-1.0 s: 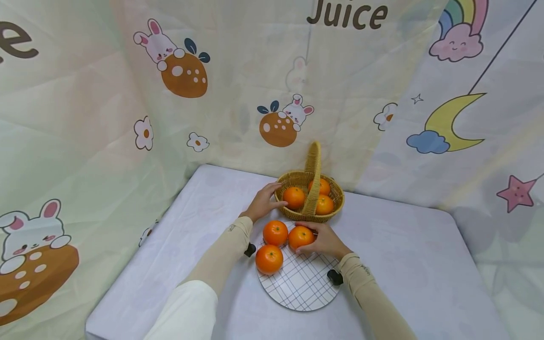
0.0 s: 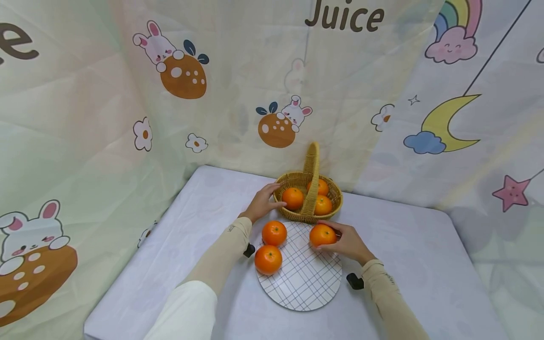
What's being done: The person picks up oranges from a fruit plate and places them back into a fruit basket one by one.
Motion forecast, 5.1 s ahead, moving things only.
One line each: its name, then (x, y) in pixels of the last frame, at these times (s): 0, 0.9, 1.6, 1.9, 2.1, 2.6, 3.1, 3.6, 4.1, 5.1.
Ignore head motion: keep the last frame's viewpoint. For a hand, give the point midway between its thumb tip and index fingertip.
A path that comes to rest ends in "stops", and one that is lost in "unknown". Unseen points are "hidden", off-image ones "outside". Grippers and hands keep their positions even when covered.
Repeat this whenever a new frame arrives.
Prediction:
orange: (321, 237) (352, 241) (352, 241) (352, 234) (349, 225) (337, 195) (324, 178) (310, 178) (303, 175) (301, 176)
right hand: (320, 235) (351, 238) (352, 237) (351, 231) (349, 222) (337, 191) (323, 177) (312, 176) (306, 173) (301, 173)

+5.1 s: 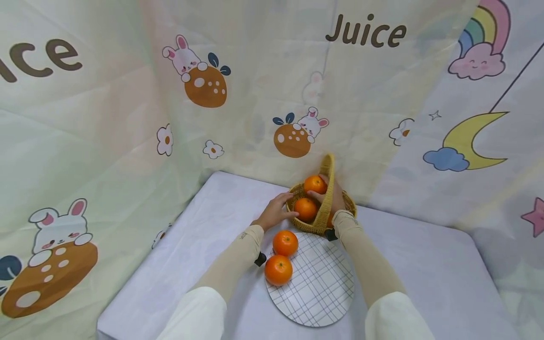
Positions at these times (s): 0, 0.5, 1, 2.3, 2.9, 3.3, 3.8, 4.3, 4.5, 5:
orange: (315, 186) (309, 190) (306, 195) stops
right hand: (316, 183) (310, 187) (310, 192) (327, 192) (336, 207) (342, 221) (315, 244) (288, 259) (285, 260) (281, 263)

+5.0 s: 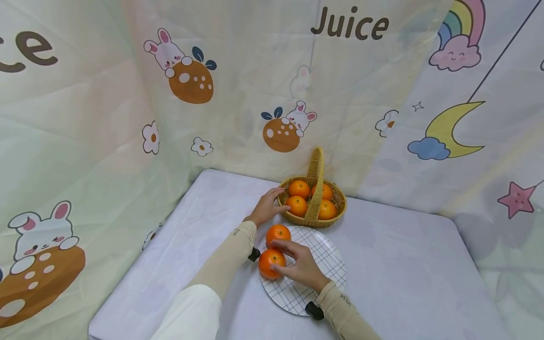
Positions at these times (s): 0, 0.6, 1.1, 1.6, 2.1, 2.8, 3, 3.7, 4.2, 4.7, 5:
orange: (272, 263) (272, 265) (271, 265) (279, 261) (295, 261) (336, 261) (337, 261) (343, 235) (344, 206) (341, 195) (339, 192)
right hand: (274, 257) (270, 265) (269, 266) (278, 262) (294, 261) (336, 260) (337, 260) (345, 233) (346, 204) (342, 194) (340, 191)

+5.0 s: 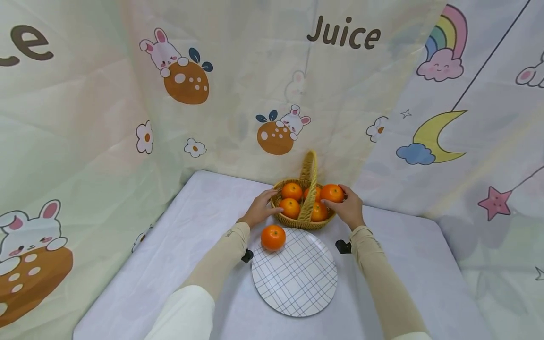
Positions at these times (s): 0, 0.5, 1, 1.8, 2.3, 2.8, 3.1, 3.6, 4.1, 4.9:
right hand: (333, 193) (331, 192) (331, 195) (329, 197) (330, 197) (335, 198) (339, 203) (336, 215) (318, 224) (286, 233)

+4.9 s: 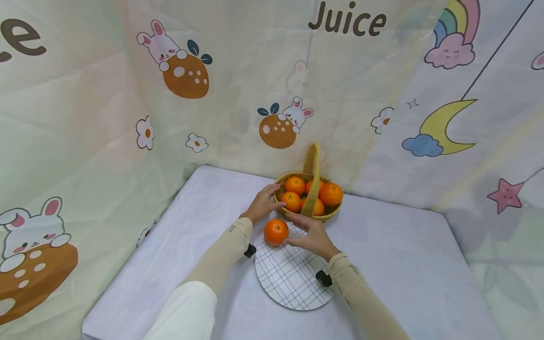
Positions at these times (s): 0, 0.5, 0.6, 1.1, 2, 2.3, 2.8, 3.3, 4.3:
orange: (276, 231) (276, 231) (276, 231) (276, 231) (277, 232) (283, 232) (301, 232) (323, 234) (330, 202)
right hand: (288, 229) (280, 229) (278, 230) (276, 230) (276, 231) (281, 231) (299, 231) (321, 233) (331, 199)

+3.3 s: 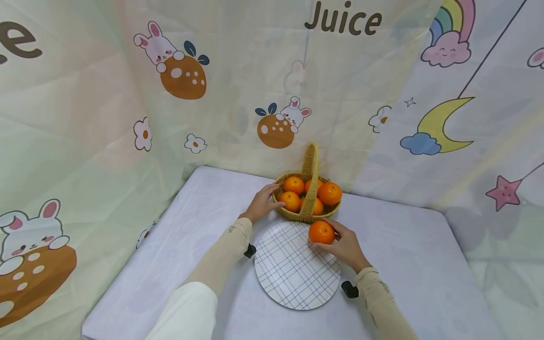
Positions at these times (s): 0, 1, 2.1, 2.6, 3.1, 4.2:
orange: (321, 233) (329, 201) (312, 173) (301, 174) (298, 179) (301, 183)
right hand: (320, 232) (329, 199) (311, 170) (304, 169) (299, 175) (300, 178)

